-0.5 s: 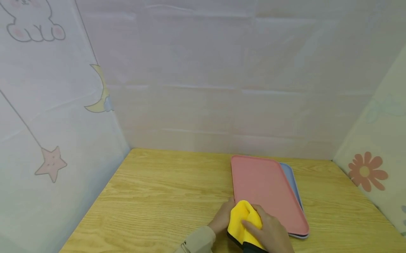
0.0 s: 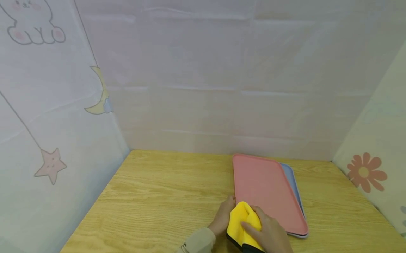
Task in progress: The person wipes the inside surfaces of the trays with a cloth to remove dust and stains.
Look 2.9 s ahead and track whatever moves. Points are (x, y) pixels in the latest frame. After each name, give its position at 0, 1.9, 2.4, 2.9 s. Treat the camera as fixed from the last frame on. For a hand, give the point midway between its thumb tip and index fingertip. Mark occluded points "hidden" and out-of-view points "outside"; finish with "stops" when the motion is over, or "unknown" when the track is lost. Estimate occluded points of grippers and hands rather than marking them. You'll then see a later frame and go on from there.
pink plastic tray: (268, 193) hidden (274, 198) (275, 200)
blue plastic tray: (292, 180) hidden (305, 188) (306, 190)

